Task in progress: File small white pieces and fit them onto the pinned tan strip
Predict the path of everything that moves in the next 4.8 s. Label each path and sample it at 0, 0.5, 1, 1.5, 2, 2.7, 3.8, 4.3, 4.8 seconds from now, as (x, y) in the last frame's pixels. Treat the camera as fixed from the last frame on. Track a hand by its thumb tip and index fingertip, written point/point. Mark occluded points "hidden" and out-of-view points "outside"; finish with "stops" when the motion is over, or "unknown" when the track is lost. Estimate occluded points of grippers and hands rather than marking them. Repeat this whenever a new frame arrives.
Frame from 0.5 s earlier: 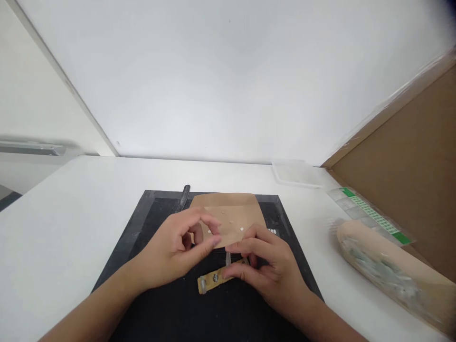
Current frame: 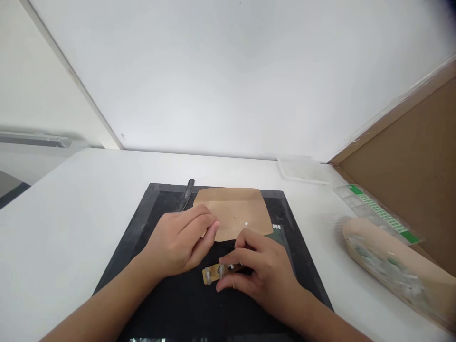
left hand: (212, 226)/(216, 229) (214, 231)/(218, 234) (214, 232)/(219, 234) (215, 232)/(218, 235) (213, 231)/(217, 235) (208, 231)/(197, 252) (211, 229)/(200, 250) (218, 233)/(227, 227) (199, 217)/(226, 203)
right hand: (214, 286)/(223, 261) (213, 284)/(223, 263) (215, 280)/(224, 263) (214, 296)/(220, 259) (220, 293)/(223, 279) (220, 275)/(232, 288) (230, 281)/(236, 276) (269, 237)/(264, 242) (249, 268)/(248, 258)

